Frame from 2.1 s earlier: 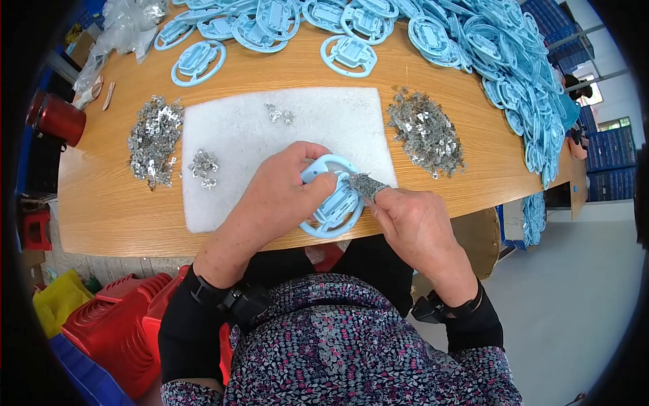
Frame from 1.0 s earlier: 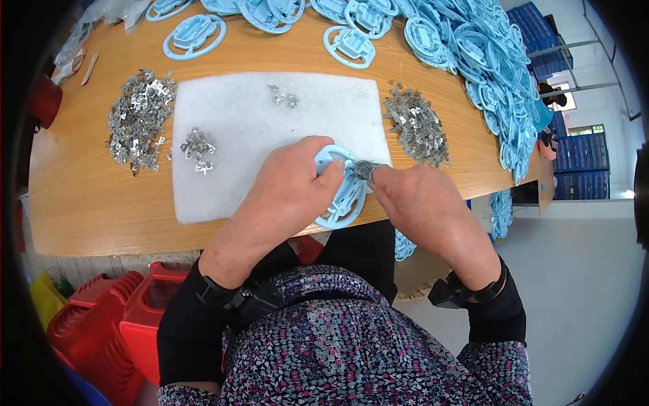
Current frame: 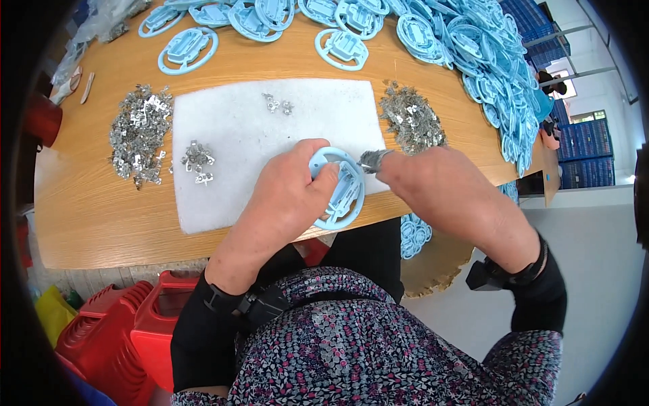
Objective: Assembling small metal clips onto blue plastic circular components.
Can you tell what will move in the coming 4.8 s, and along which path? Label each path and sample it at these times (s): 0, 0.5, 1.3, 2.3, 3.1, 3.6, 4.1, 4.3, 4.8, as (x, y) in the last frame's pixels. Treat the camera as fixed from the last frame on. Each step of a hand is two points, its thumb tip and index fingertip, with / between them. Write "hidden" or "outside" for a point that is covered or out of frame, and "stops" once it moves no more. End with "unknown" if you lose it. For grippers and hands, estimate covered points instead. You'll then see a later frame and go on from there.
blue plastic steering wheel part: (338, 189) (355, 211) (338, 203) (375, 216) hidden hidden hidden hidden hidden
blue plastic steering wheel part: (253, 25) (253, 25) (253, 25) (253, 25) (253, 25) (257, 26) (316, 100) (341, 189) (308, 215)
thin metal pick tool: (367, 168) (406, 177) (365, 195) (428, 194) (458, 219) (429, 202) (419, 190) (423, 191) (368, 175)
left hand: (333, 170)/(326, 156) (343, 182)/(343, 155) (353, 192)/(364, 165) (377, 189)/(390, 190) (279, 66)/(264, 59) (245, 25)/(239, 12) (289, 71)/(298, 42) (321, 173)/(330, 143) (301, 221)/(310, 191)
right hand: (399, 188)/(402, 184) (390, 189)/(375, 198) (371, 196)/(378, 196) (416, 202)/(403, 216) (455, 221)/(449, 217) (427, 209)/(421, 203) (397, 189)/(398, 162) (397, 194)/(409, 157) (344, 190)/(359, 183)

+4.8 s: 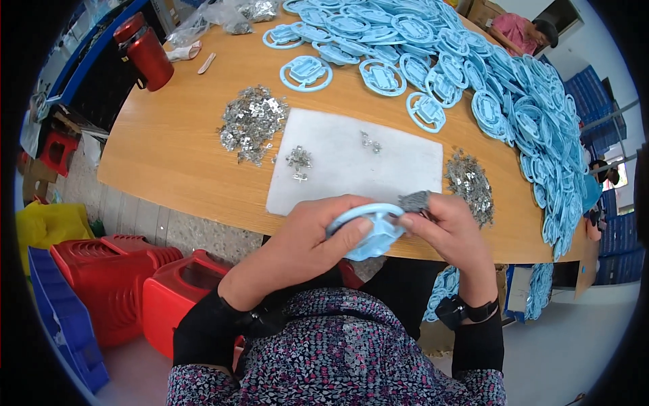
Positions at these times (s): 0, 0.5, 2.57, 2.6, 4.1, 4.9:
blue plastic steering wheel part: (369, 231) (289, 246) (361, 218) (361, 218) (367, 220) (367, 203)
thin metal pick tool: (423, 212) (311, 178) (391, 203) (393, 202) (398, 192) (400, 242)
left hand: (369, 226)/(379, 210) (285, 221)/(300, 209) (368, 192)/(363, 186) (368, 193)/(363, 188) (369, 202)/(372, 182) (365, 189)/(378, 185)
right hand: (403, 218)/(414, 218) (316, 183)/(327, 180) (389, 213)/(402, 215) (390, 214)/(402, 216) (396, 204)/(397, 215) (382, 243)/(385, 249)

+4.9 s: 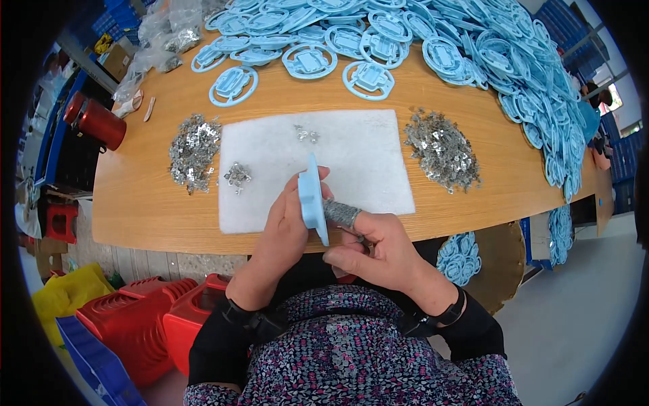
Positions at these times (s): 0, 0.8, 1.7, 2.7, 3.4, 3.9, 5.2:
blue plastic steering wheel part: (313, 200) (317, 213) (315, 213) (326, 209) (327, 208) (330, 208) (338, 222)
thin metal pick tool: (354, 235) (328, 129) (349, 158) (360, 178) (357, 165) (353, 197) (366, 188)
small metal clip: hidden hidden (321, 170) (325, 188) hidden hidden hidden
left hand: (305, 187)/(325, 177) (315, 185)/(321, 179) (313, 172)/(321, 179) (318, 187)/(314, 167) (323, 200)/(316, 171) (327, 200)/(319, 172) (334, 218)/(330, 180)
right hand: (331, 242)/(341, 245) (329, 135)/(346, 133) (326, 174)/(335, 170) (347, 190)/(369, 191) (357, 183)/(375, 189) (371, 212)/(381, 214) (368, 197)/(366, 211)

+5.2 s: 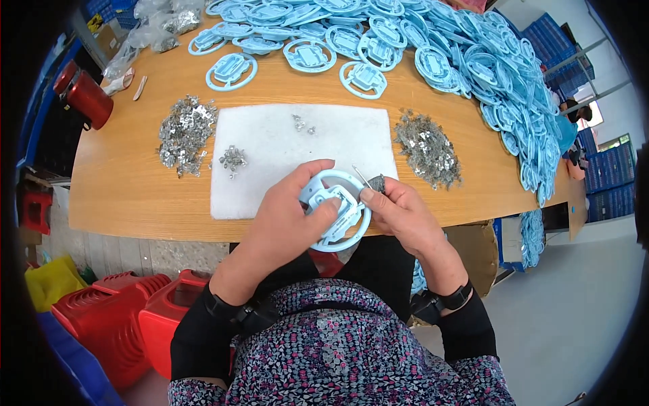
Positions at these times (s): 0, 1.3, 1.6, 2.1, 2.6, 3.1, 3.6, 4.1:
blue plastic steering wheel part: (335, 210) (317, 211) (319, 211) (328, 224) (303, 193) stops
thin metal pick tool: (363, 179) (363, 205) (372, 183) (390, 162) (391, 136) (409, 135) (406, 139) (415, 150)
left hand: (333, 205)/(328, 169) (320, 187)/(357, 205) (314, 178)/(365, 194) (325, 199)/(357, 198) (295, 174)/(300, 153) (295, 175)/(303, 153) (293, 177)/(302, 155) (298, 176)/(308, 158)
right hand: (366, 186)/(361, 200) (372, 208)/(370, 212) (366, 192)/(373, 192) (392, 180)/(378, 181) (397, 142)/(410, 144) (410, 142)/(419, 145) (405, 148)/(420, 150) (411, 152)/(423, 154)

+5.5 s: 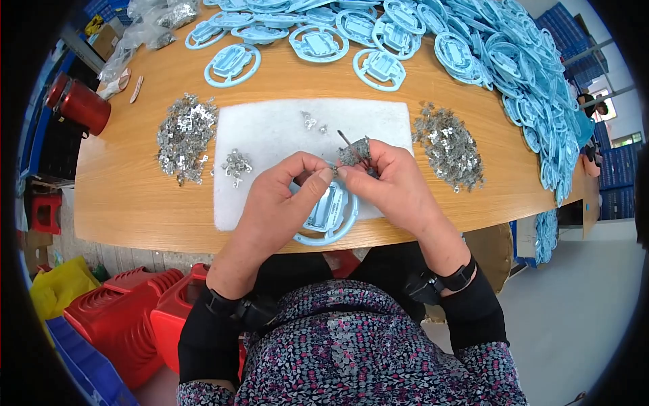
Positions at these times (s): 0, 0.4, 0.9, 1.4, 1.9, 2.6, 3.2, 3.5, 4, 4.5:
blue plastic steering wheel part: (323, 208) (321, 207) (323, 206) (333, 210) (323, 217) (369, 227) (482, 254) hidden hidden hidden
blue plastic steering wheel part: (232, 64) (232, 64) (232, 64) (232, 64) (232, 64) (232, 64) (232, 64) (233, 66) (254, 70) (341, 208)
thin metal pick tool: (352, 148) (339, 172) (329, 185) (384, 170) (372, 186) (426, 188) (489, 246) (500, 258) (465, 207) (393, 177)
small metal clip: (335, 170) (309, 170) hidden hidden hidden hidden hidden hidden hidden hidden
left hand: (328, 176)/(328, 178) (307, 173)/(324, 165) (303, 176)/(324, 163) (318, 187)/(332, 167) (327, 187)/(355, 195) (381, 205)/(411, 224) (417, 190)/(406, 171) (236, 55)/(217, 44) (258, 66)/(243, 48) (342, 199)/(322, 155)
right hand: (340, 174)/(347, 175) (348, 189)/(370, 190) (342, 193)/(357, 187) (358, 188)/(363, 202) (352, 209)/(380, 207) (399, 214)/(397, 209) (490, 261)/(488, 263) (495, 256)/(492, 258) (448, 212)/(440, 198) (370, 192)/(359, 196)

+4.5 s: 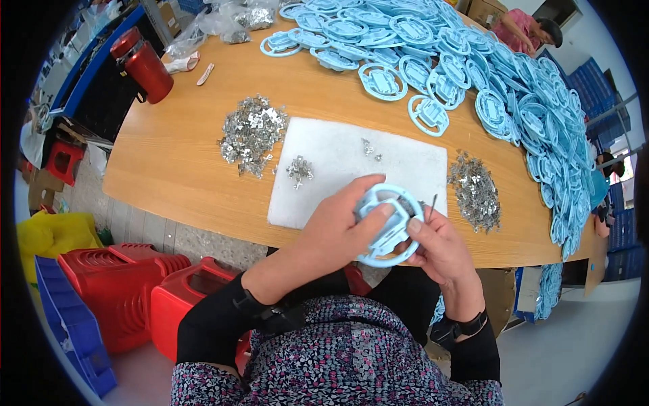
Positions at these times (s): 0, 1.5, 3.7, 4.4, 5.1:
blue plastic steering wheel part: (387, 224) (319, 235) (367, 226) stops
thin metal pick tool: (432, 207) (375, 165) (403, 209) (405, 205) (402, 202)
small metal clip: hidden (342, 175) (386, 196) hidden hidden
left hand: (391, 216)/(379, 178) (318, 189)/(329, 193) (386, 189)/(377, 191) (381, 183)/(380, 191) (372, 209)/(376, 191)
right hand: (412, 216)/(401, 218) (354, 181)/(348, 173) (404, 221)/(420, 220) (401, 213)/(415, 212) (396, 213)/(409, 213)

